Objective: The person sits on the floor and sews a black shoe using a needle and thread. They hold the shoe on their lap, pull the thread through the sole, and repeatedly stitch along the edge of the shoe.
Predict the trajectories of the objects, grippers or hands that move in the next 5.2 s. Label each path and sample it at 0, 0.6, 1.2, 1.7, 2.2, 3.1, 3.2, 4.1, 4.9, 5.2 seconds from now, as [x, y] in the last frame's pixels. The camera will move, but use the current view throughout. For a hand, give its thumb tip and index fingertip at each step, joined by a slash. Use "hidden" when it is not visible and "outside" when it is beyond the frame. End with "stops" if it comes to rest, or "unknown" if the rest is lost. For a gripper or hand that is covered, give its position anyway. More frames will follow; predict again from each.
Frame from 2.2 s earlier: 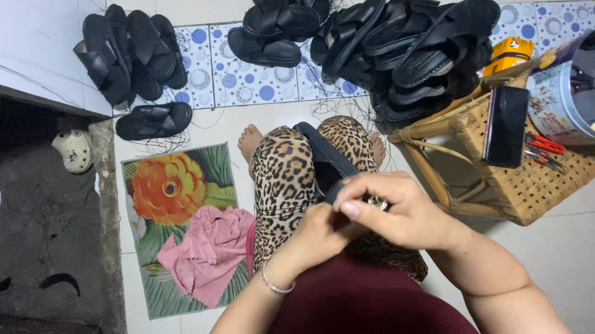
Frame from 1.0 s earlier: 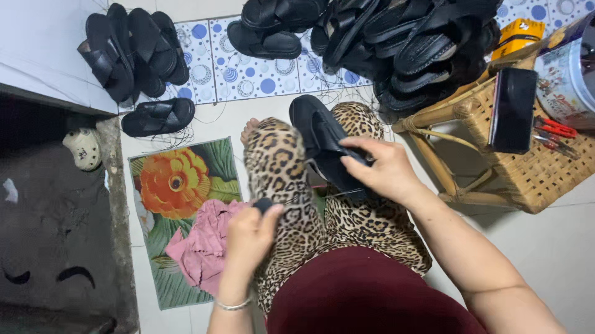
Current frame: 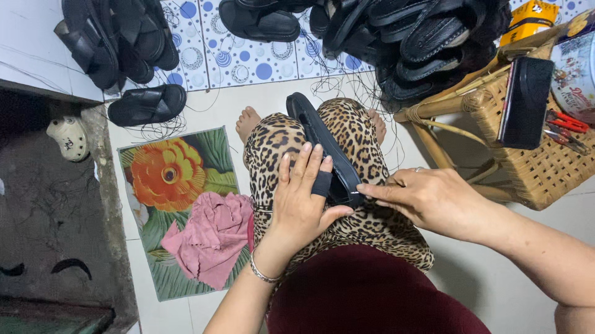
sewing awl needle: hidden hidden hidden [365, 191] [361, 191] [413, 191] [408, 195] [555, 111] [395, 193] [404, 170]
black thread: hidden hidden hidden [294, 213] [333, 194] [377, 199] [374, 199] [334, 205] [308, 194] [324, 191]
left hand: [354, 209]/[328, 158] [361, 206]/[333, 158] [357, 204]/[333, 156] [356, 232]/[340, 237] [333, 199]/[338, 190] [337, 189]/[329, 159] [340, 190]/[331, 160] [307, 224]/[308, 227] [209, 169]/[229, 170] [272, 169]/[286, 161]
right hand: [384, 206]/[361, 188] [406, 205]/[365, 188] [367, 195]/[362, 188] [368, 202]/[367, 187] [366, 201]/[364, 186] [405, 200]/[393, 195] [391, 205]/[388, 210] [527, 94]/[522, 99] [370, 178]/[367, 197] [378, 163]/[378, 177]

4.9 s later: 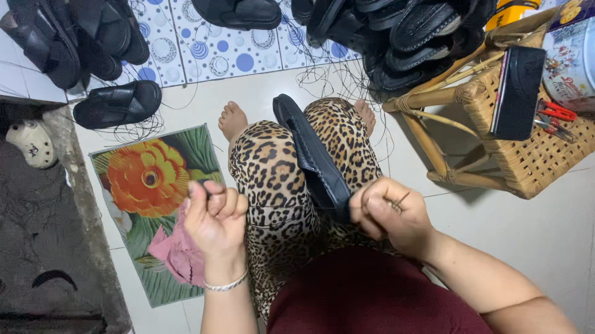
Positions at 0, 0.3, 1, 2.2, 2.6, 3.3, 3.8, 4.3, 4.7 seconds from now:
sewing awl needle: [394, 206] [402, 180] [361, 200] [349, 197] [352, 198] [389, 195] [403, 189] [391, 200] [386, 236]
black thread: [302, 209] [318, 207] [289, 209] [253, 225] [256, 225] [255, 229] [366, 194] [359, 208] [330, 232]
left hand: [191, 184]/[214, 186] [262, 185]/[276, 174] [199, 206]/[181, 211] [354, 217]/[322, 173] [345, 223]/[326, 201] [336, 213]/[335, 190] [333, 205]/[327, 174] [335, 208]/[329, 226] [314, 227]/[305, 196]
right hand: [368, 191]/[364, 210] [374, 173]/[374, 188] [387, 212]/[359, 194] [356, 200]/[359, 198] [354, 205]/[358, 195] [399, 210]/[364, 196] [393, 196]/[380, 196] [373, 203]/[373, 216] [357, 242]/[342, 237]

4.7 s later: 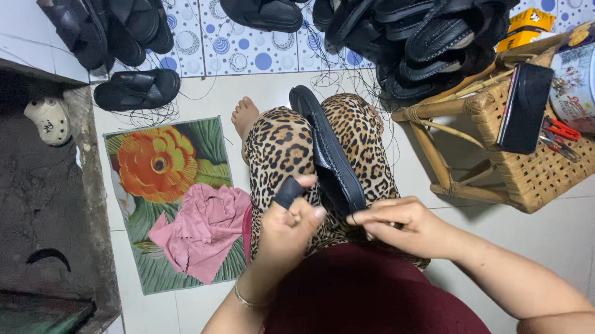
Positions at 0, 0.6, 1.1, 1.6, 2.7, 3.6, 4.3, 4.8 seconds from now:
sewing awl needle: [394, 225] [507, 124] [397, 202] [409, 187] hidden [358, 188] [359, 191] [393, 187]
black thread: [340, 217] [338, 205] [314, 197] hidden hidden hidden [265, 207] [310, 202]
left hand: [326, 211]/[319, 182] [331, 237]/[312, 247] [189, 172]/[216, 175] [326, 190]/[321, 178] [360, 211]/[331, 166] [360, 211]/[329, 162] [339, 219]/[341, 213] [342, 205]/[341, 182]
right hand: [366, 229]/[352, 223] [483, 120]/[485, 102] [375, 201]/[368, 213] [380, 182]/[378, 201] [407, 200]/[363, 190] [361, 195]/[358, 182] [364, 197]/[365, 187] [405, 198]/[372, 191]

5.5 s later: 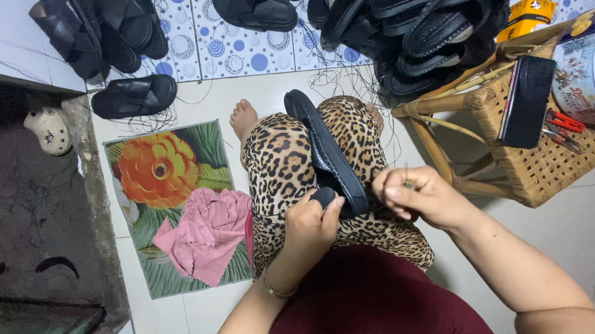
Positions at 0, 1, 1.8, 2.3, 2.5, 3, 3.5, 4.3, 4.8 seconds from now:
sewing awl needle: [408, 185] [509, 109] [421, 225] [401, 183] [401, 179] [396, 184] [395, 173] stops
black thread: [374, 199] hidden [365, 224] [367, 198] [370, 189] [360, 203] [367, 198] [366, 186] [301, 211]
left hand: [338, 199]/[321, 219] [271, 216]/[277, 222] [347, 228]/[320, 236] [339, 199]/[319, 222] [342, 192]/[327, 218] [338, 197]/[334, 184] [359, 233]/[338, 240] [342, 191]/[322, 212] [254, 217]/[258, 228]
right hand: [387, 195]/[394, 208] [486, 99]/[491, 82] [389, 222]/[391, 230] [385, 180]/[385, 194] [386, 161]/[391, 176] [370, 183]/[374, 198] [371, 170]/[375, 187] [369, 164]/[374, 179] [383, 184]/[369, 145]

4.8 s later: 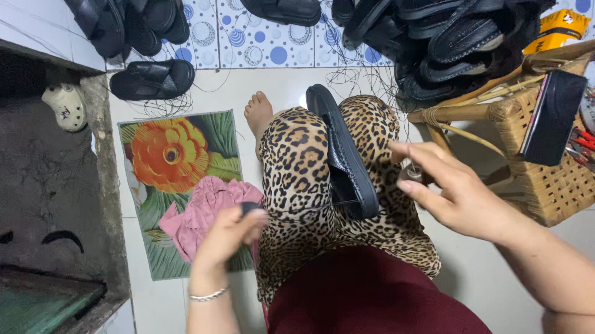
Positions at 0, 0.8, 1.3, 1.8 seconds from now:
black sandal: [344, 152] [339, 145] [336, 140] [340, 149]
sewing awl needle: [411, 173] [381, 186] [367, 193] [367, 195]
left hand: [263, 210]/[267, 221] [366, 216]/[344, 171] [367, 212]/[344, 168] [354, 224]/[346, 213]
right hand: [401, 188]/[389, 146] [421, 197]/[371, 189] [390, 201]/[383, 192] [371, 203]/[380, 191]

